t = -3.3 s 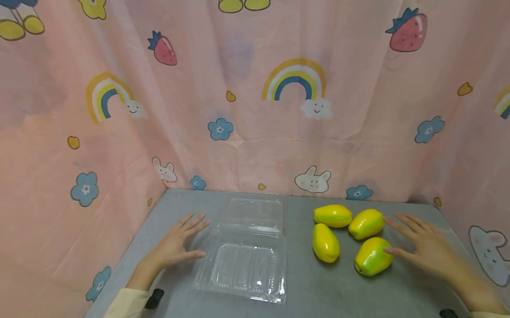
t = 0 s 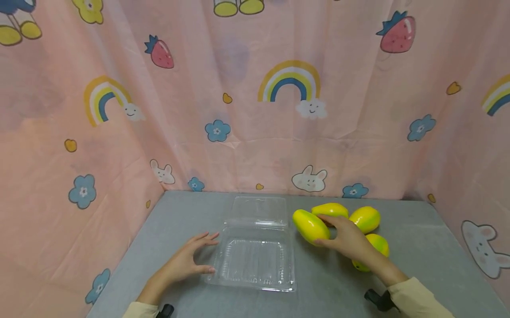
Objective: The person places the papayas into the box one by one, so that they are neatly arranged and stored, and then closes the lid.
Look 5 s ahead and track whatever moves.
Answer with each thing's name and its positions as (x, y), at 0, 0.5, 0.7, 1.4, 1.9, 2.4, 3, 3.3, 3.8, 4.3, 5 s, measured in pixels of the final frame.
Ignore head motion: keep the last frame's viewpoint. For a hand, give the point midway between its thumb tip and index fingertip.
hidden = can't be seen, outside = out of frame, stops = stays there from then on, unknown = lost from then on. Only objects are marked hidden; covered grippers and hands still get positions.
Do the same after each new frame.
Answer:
yellow-green papaya: (311, 227) (301, 226) (294, 227) (275, 229) (260, 227) (245, 226) (240, 232) (239, 234) (239, 236) stops
right hand: (321, 227) (310, 226) (304, 226) (286, 229) (271, 228) (258, 224) (252, 229) (251, 232) stops

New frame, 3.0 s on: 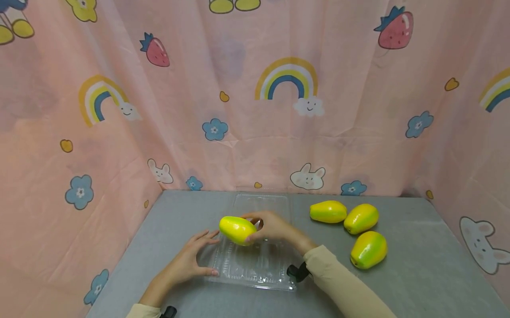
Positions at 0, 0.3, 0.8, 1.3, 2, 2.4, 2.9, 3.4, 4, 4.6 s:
right hand: (250, 228) (249, 231) (249, 232) (249, 233) (249, 234) (250, 234) (250, 235) (253, 235) (263, 232) (286, 218)

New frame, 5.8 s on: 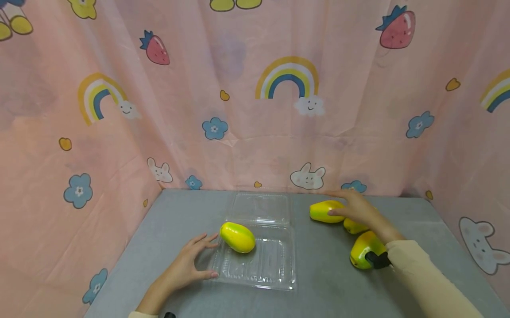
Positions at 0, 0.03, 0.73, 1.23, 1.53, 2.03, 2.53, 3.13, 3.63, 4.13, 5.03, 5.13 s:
yellow-green papaya: (328, 211) (328, 211) (327, 212) (327, 213) (327, 213) (327, 212) (323, 214) (316, 214) (311, 216) (304, 218) (285, 226) (282, 227)
right hand: (331, 201) (332, 202) (335, 205) (334, 207) (334, 208) (334, 207) (331, 209) (325, 211) (319, 213) (313, 215) (295, 224) (293, 225)

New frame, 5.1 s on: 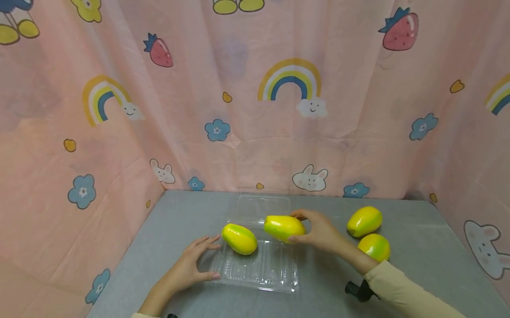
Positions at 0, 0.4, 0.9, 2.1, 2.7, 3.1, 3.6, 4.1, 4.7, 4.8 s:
yellow-green papaya: (284, 229) (278, 230) (273, 232) (272, 238) stops
right hand: (295, 227) (289, 229) (284, 233) (283, 238) (284, 240) (284, 241) (284, 241) (286, 239) (307, 231) (314, 231)

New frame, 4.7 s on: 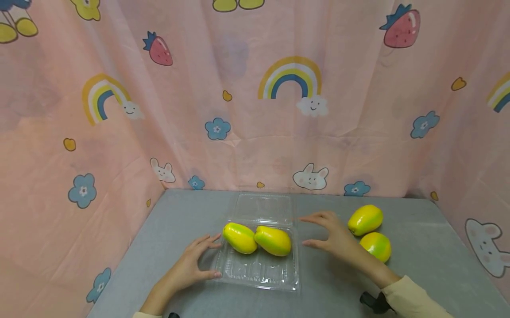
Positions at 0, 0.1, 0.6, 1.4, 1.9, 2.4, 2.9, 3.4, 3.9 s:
yellow-green papaya: (376, 247) (376, 247) (376, 247) (376, 247) (371, 251) (374, 252) (378, 253) (375, 252) (360, 248)
right hand: (307, 230) (315, 229) (351, 228) (380, 235) (378, 237) (383, 242) (387, 246) (382, 247) (369, 244)

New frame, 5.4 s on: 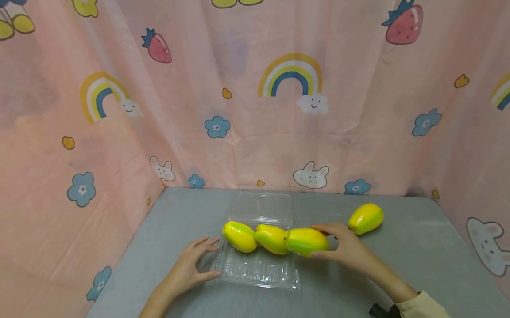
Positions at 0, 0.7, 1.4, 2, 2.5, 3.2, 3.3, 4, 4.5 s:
yellow-green papaya: (307, 242) (275, 250) (251, 254) (240, 257) (236, 259) stops
right hand: (316, 239) (285, 246) (262, 253) (252, 255) (248, 258) (248, 261) (249, 260) (250, 260) (262, 254)

